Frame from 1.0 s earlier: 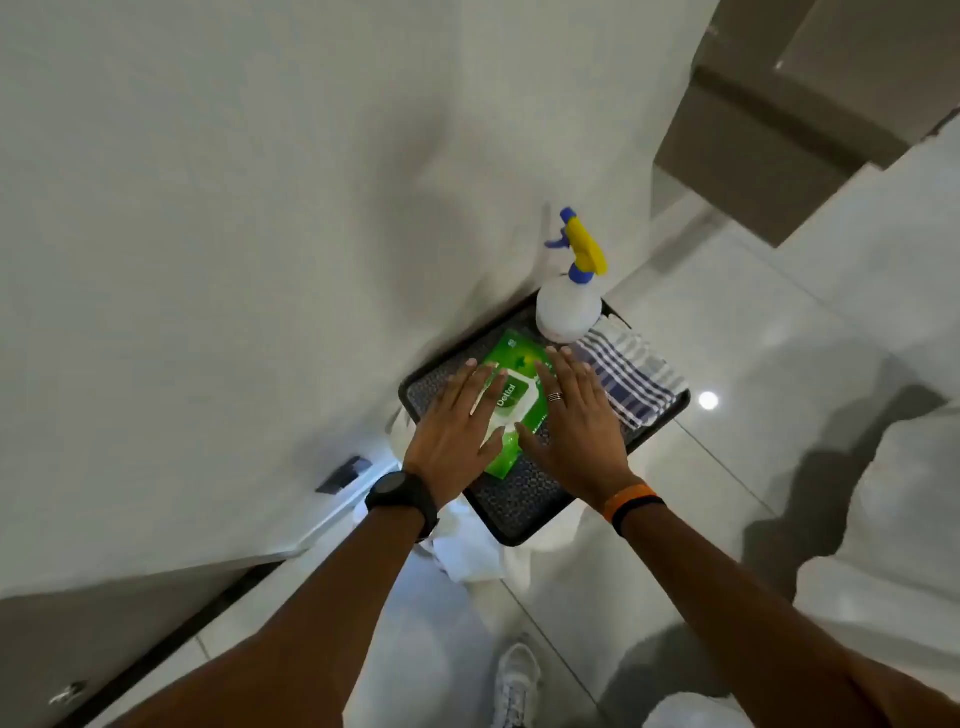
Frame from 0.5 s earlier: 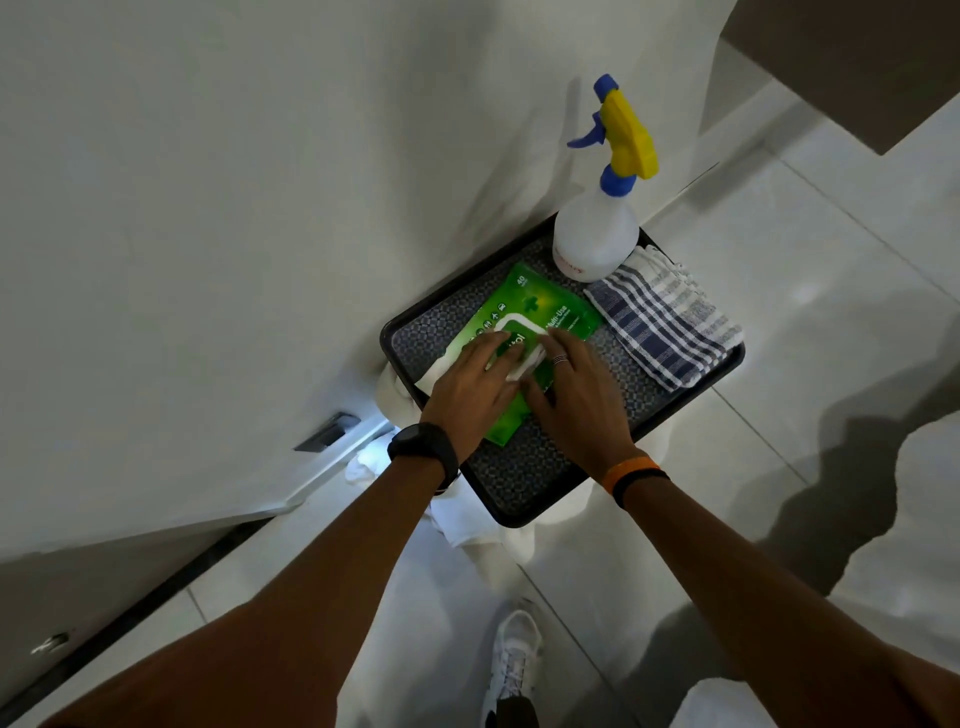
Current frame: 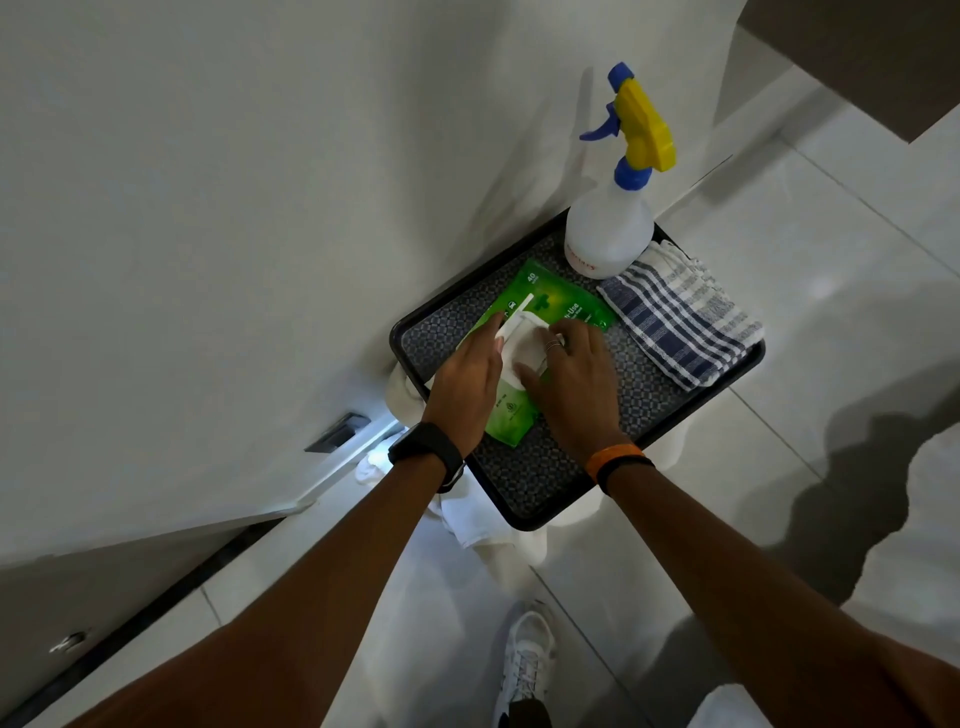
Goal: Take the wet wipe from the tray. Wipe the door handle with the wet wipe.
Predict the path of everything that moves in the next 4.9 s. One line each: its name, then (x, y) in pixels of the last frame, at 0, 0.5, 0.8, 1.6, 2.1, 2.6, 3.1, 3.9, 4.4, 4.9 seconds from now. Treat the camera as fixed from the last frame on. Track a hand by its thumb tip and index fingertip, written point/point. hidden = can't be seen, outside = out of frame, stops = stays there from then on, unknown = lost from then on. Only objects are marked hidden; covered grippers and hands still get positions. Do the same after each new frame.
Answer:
white wet wipe: (526, 347) (554, 351) (556, 386) outside hidden hidden hidden hidden hidden hidden
left hand: (494, 344)/(493, 312) (505, 368)/(512, 335) (516, 387)/(524, 353) outside unknown
right hand: (524, 369)/(549, 341) (561, 365)/(572, 351) (574, 399)/(565, 379) outside unknown

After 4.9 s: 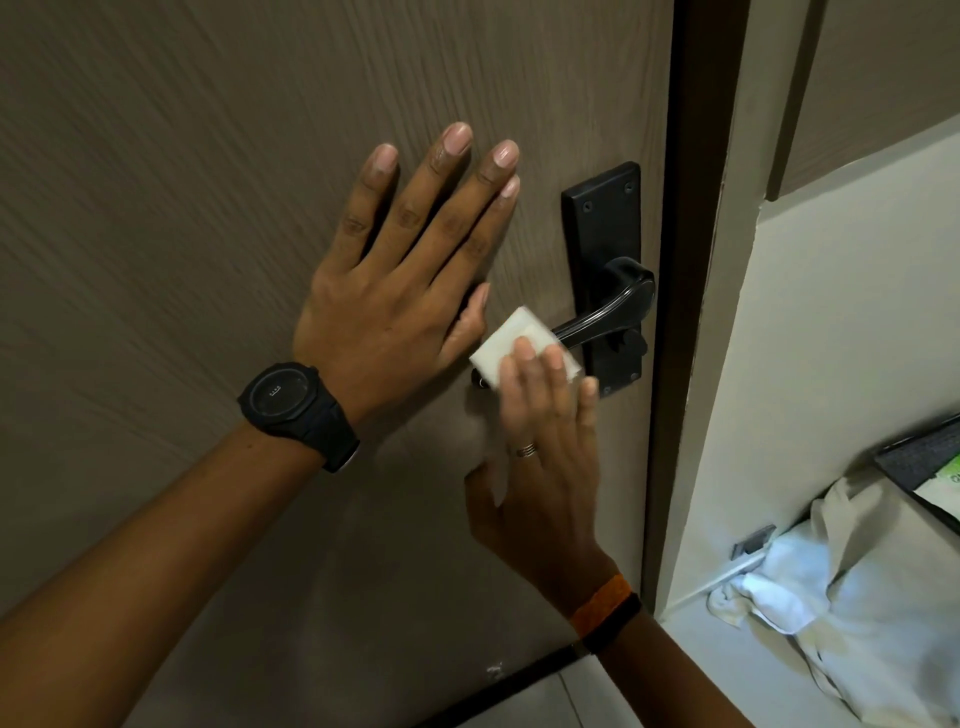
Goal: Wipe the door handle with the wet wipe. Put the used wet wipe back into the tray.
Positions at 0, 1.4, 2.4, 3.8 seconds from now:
white wet wipe: (523, 350) (510, 370) (630, 382) outside
left hand: (478, 260)/(491, 161) (479, 265)/(492, 163) (597, 433)/(563, 381) outside
right hand: (485, 430)/(525, 348) (493, 444)/(527, 363) (642, 379)/(650, 347) outside

